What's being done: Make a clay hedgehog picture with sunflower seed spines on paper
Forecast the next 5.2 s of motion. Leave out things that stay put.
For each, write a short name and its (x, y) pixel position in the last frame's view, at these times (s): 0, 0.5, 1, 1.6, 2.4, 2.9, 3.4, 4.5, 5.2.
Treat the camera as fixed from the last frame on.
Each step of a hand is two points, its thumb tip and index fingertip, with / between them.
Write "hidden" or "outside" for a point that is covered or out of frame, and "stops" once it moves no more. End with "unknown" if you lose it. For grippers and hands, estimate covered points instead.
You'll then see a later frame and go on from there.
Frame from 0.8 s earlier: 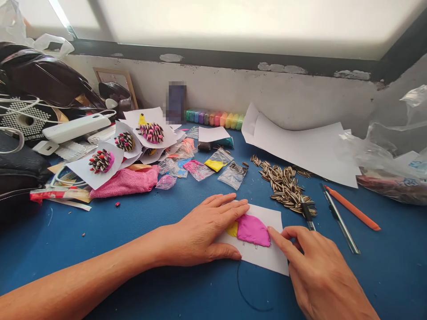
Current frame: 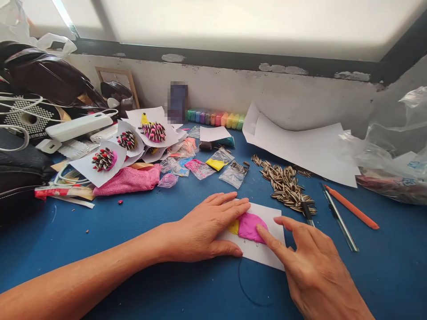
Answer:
right hand: (292, 248)/(259, 223) (289, 254)/(259, 233) (291, 252)/(266, 228) (291, 249)/(264, 225) (290, 245)/(262, 221) (267, 239)/(259, 217) (294, 251)/(268, 229) (289, 268)/(269, 244) (280, 266)/(254, 239)

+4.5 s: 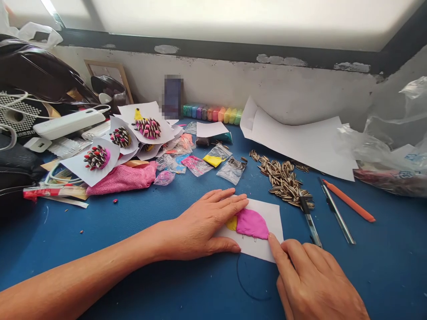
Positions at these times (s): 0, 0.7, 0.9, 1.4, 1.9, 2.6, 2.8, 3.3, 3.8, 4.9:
right hand: (287, 262)/(267, 240) (278, 261)/(253, 235) (279, 258)/(252, 233) (279, 249)/(248, 225) (275, 238)/(248, 222) (269, 233)/(244, 215) (273, 231)/(246, 212) (272, 227)/(245, 211) (276, 227)/(246, 210) (281, 231)/(251, 213)

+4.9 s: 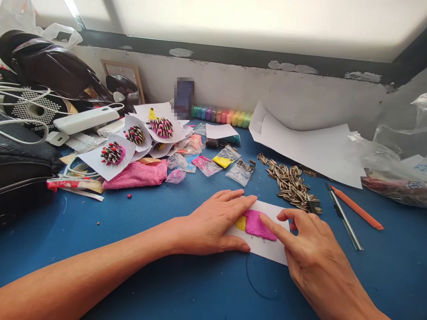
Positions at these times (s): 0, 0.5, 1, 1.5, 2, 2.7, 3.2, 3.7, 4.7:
left hand: (250, 255)/(260, 202) (249, 254)/(258, 201) (250, 254)/(259, 201) (249, 254)/(259, 200) (250, 254)/(258, 200) (249, 254)/(258, 201) (250, 253)/(262, 208) (250, 254)/(259, 207) (245, 252)/(251, 198)
right hand: (290, 234)/(260, 215) (293, 241)/(260, 226) (286, 244)/(255, 229) (286, 244)/(265, 233) (280, 251)/(261, 239) (282, 239)/(278, 241) (266, 231)/(272, 220) (259, 230)/(266, 213) (271, 243)/(267, 215)

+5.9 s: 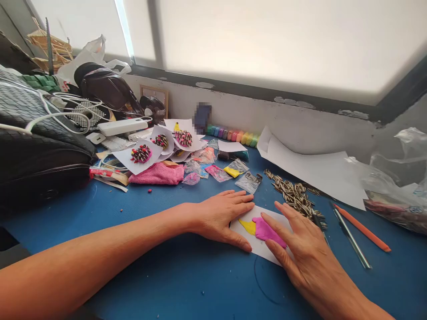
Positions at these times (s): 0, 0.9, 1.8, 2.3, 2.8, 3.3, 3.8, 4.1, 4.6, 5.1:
right hand: (269, 237)/(262, 214) (265, 234)/(258, 219) (264, 236)/(255, 221) (280, 231)/(269, 216) (277, 239)/(264, 222) (276, 235)/(267, 215) (283, 238)/(273, 219) (280, 250)/(267, 224) (268, 261)/(256, 237) (269, 258)/(256, 236)

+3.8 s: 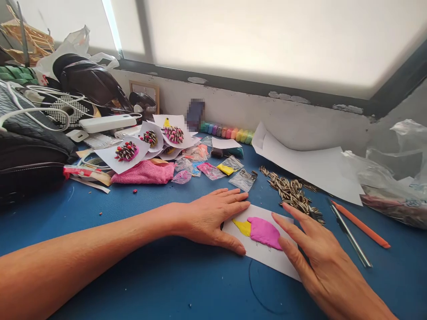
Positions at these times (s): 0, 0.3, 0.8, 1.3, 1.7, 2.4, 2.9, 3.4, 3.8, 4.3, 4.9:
right hand: (280, 238)/(269, 217) (276, 252)/(262, 224) (264, 264)/(251, 238) (265, 261)/(251, 237) (264, 265)/(250, 243) (262, 262)/(251, 232) (261, 254)/(255, 225) (262, 253)/(258, 223) (269, 252)/(267, 224) (276, 266)/(268, 231) (286, 245)/(277, 242)

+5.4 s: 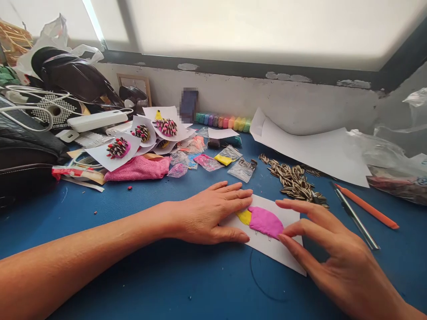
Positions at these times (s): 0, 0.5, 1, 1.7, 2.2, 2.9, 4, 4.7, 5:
left hand: (250, 245)/(259, 202) (248, 244)/(256, 204) (248, 243)/(256, 202) (250, 238)/(256, 202) (231, 200)/(251, 194) (227, 208)/(255, 195) (232, 208)/(255, 194) (230, 207)/(253, 194) (227, 211)/(251, 193)
right hand: (283, 235)/(283, 240) (264, 226)/(278, 223) (270, 224)/(281, 214) (312, 234)/(280, 213) (291, 222)/(271, 209) (269, 221)/(254, 206) (265, 225)/(252, 207) (278, 222)/(267, 205) (270, 230)/(257, 209)

